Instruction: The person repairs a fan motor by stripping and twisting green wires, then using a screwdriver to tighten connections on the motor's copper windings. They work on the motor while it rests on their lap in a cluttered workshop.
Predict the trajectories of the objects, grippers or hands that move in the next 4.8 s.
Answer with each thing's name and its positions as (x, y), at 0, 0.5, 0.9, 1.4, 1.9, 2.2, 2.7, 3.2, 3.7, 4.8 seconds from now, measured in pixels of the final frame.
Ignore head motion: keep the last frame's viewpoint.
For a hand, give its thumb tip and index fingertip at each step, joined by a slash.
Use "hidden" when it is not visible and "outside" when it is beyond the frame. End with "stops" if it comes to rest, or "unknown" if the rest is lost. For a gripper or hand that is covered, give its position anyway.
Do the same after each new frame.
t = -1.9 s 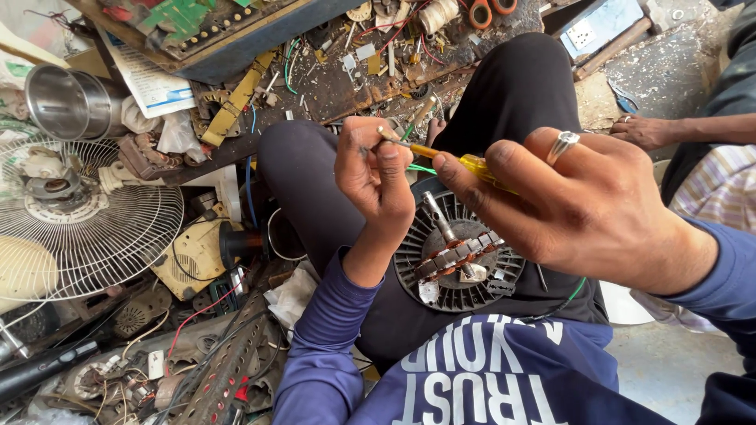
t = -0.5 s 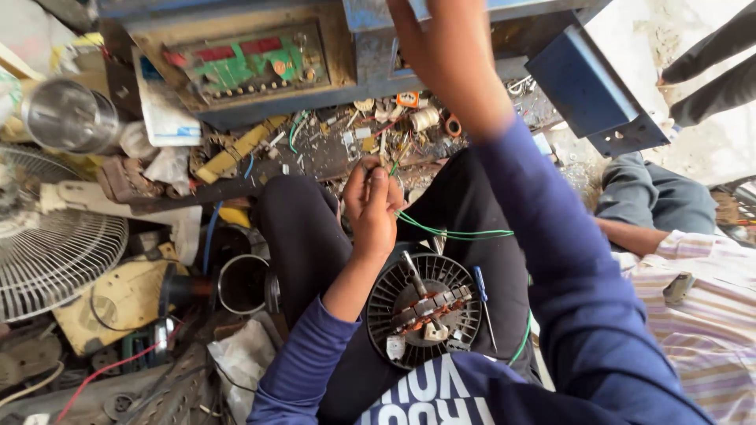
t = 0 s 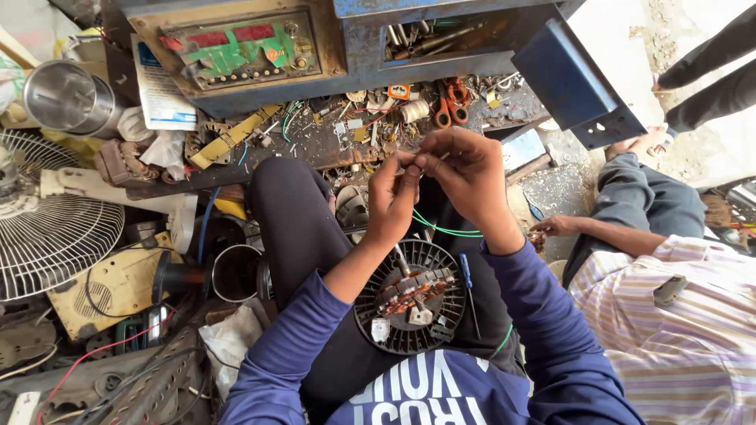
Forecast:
green wire: (443, 229) (441, 230) (428, 233) (416, 232) (402, 217) (405, 217) (400, 218) (393, 219) (389, 241) (409, 221)
left hand: (417, 167)/(424, 167) (416, 164)/(426, 162) (414, 167)/(422, 162) (397, 169)/(404, 167) (362, 166)/(363, 163) (361, 163)/(365, 162) (364, 160)/(368, 158) (358, 155)/(362, 151) (337, 153)/(340, 153) (396, 169)/(397, 163)
right hand: (419, 156)/(422, 146) (426, 157)/(426, 148) (422, 160)/(424, 150) (449, 73)/(446, 68) (418, 119)/(417, 114) (410, 117)/(410, 114) (388, 146)/(385, 143) (390, 145)/(383, 147) (373, 179)/(372, 180) (400, 142)/(397, 140)

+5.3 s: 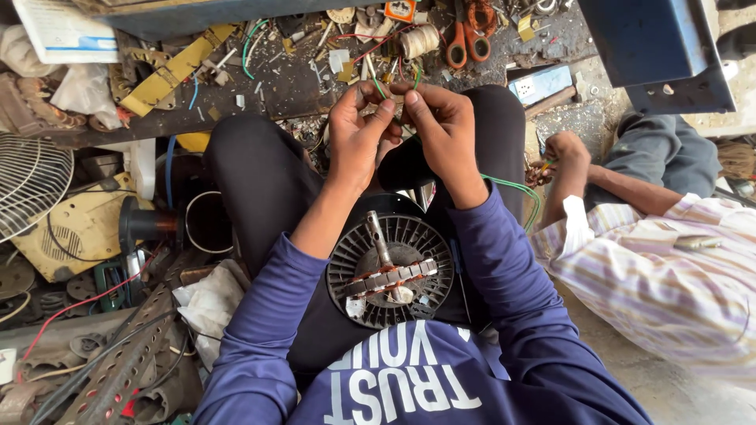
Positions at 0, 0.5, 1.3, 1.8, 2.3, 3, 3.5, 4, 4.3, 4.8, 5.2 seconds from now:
green wire: (502, 183) (503, 183) (523, 177) (713, 264) (601, 231) (561, 202) (580, 238) (624, 324) (744, 300) (533, 271) (482, 243)
grey and black two-lead cable: (118, 340) (118, 340) (118, 340) hidden hidden (214, 248) (266, 235) (545, 306) outside (464, 265) (433, 237)
left hand: (389, 102)/(387, 99) (391, 99)/(385, 92) (371, 92)/(346, 48) (495, 397)/(495, 376) (291, 282)/(279, 286) (244, 289)/(253, 285) (282, 354)/(321, 343) (509, 332)/(493, 328) (654, 393)/(645, 354) (426, 305)/(465, 315) (415, 280)/(429, 295)
right hand: (408, 93)/(395, 89) (397, 104)/(392, 106) (427, 110)/(428, 117) outside (711, 313)/(687, 315) (722, 273)/(693, 272) (502, 287)/(496, 268) (630, 329)/(603, 325) outside/(736, 319) (451, 299)/(445, 308) (495, 251)/(482, 261)

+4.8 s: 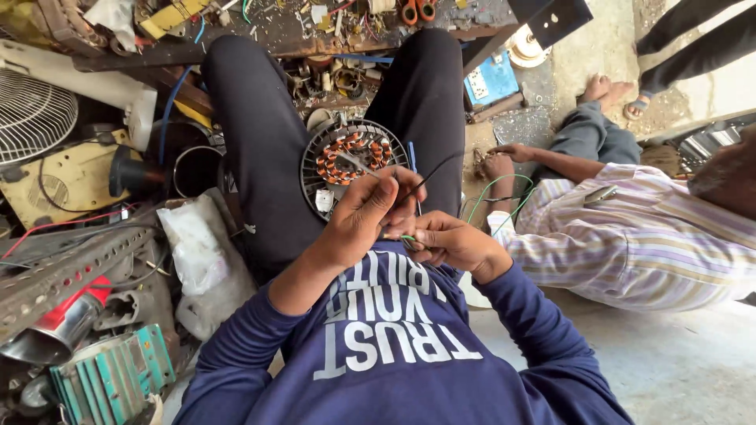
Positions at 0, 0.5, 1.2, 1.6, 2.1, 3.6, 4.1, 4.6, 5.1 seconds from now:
green wire: (490, 198) (445, 175) (504, 157) (604, 86) hidden hidden hidden hidden hidden
grey and black two-lead cable: (428, 177) (397, 174) (421, 210) (561, 23) outside hidden (442, 8) outside outside
left hand: (392, 175)/(426, 196) (385, 183)/(398, 206) (389, 157)/(402, 167) outside outside unknown
right hand: (420, 232)/(415, 241) (456, 179)/(446, 194) (516, 159)/(510, 156) (607, 88)/(599, 88) (608, 11)/(603, 15) (540, 48)/(540, 49) (534, 50)/(534, 50) (538, 44)/(548, 43) (535, 102)/(529, 100)

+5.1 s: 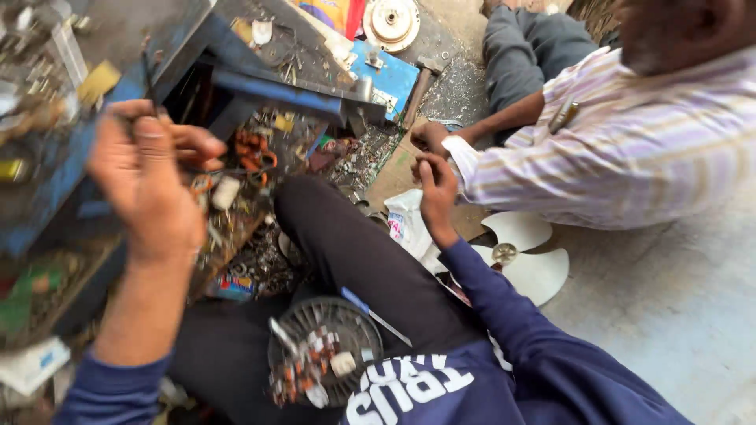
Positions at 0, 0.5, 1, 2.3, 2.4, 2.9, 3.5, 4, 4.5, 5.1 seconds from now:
grey and black two-lead cable: (151, 83) (328, 398) (357, 395) (330, 424) outside outside (318, 392) (316, 386) (320, 378) (322, 375)
left hand: (150, 117)/(163, 123) (327, 408)/(336, 393) (311, 405)/(315, 401) outside outside outside outside outside outside outside
right hand: (424, 160)/(418, 156) outside/(337, 418) (379, 378)/(374, 374) (409, 308)/(404, 307) (414, 304)/(409, 303) (409, 324)/(405, 317) (365, 345)/(372, 329) (359, 340)/(366, 328) stops

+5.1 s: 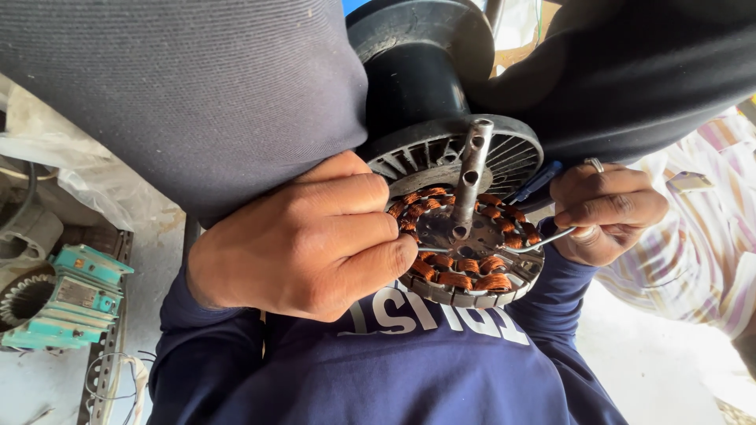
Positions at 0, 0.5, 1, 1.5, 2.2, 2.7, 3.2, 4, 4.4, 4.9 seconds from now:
grey and black two-lead cable: (541, 243) (514, 234) (481, 190) (449, 205) (449, 202) (449, 198) (447, 198) (429, 200) (430, 200) (430, 192)
left hand: (412, 260)/(400, 253) (386, 237)/(398, 229) (401, 197)/(400, 198) (392, 198)/(378, 194) (391, 187)/(380, 181) (394, 190)/(380, 176) (389, 190)/(376, 176) (401, 180)/(389, 183) (396, 178)/(385, 179) (361, 185)/(343, 180)
right hand: (575, 228)/(563, 213) (562, 225)/(549, 209) (556, 211)/(543, 197) (550, 207)/(535, 193) (551, 198)/(538, 184) (552, 194)/(539, 182) (547, 189)/(536, 177) (550, 191)/(536, 170) (543, 191)/(534, 170) (632, 187)/(624, 166)

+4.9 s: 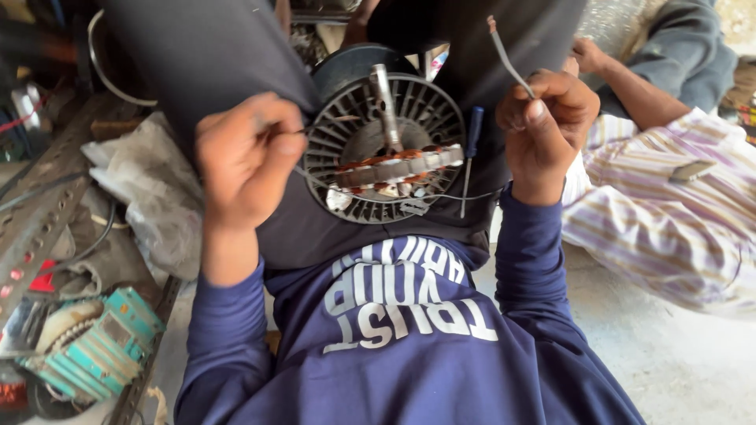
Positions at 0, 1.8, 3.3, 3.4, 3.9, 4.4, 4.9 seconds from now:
grey and black two-lead cable: (437, 197) (473, 170) (515, 234) stops
fan stator with copper windings and shaft: (398, 169) (398, 169) (398, 169) (398, 169) (398, 169) (395, 121) (387, 112)
left hand: (298, 131)/(293, 136) outside/(40, 274) (534, 327)/(594, 274) (524, 331)/(568, 288) (663, 366)/(658, 359) (430, 140)/(442, 53) (397, 116)/(407, 80)

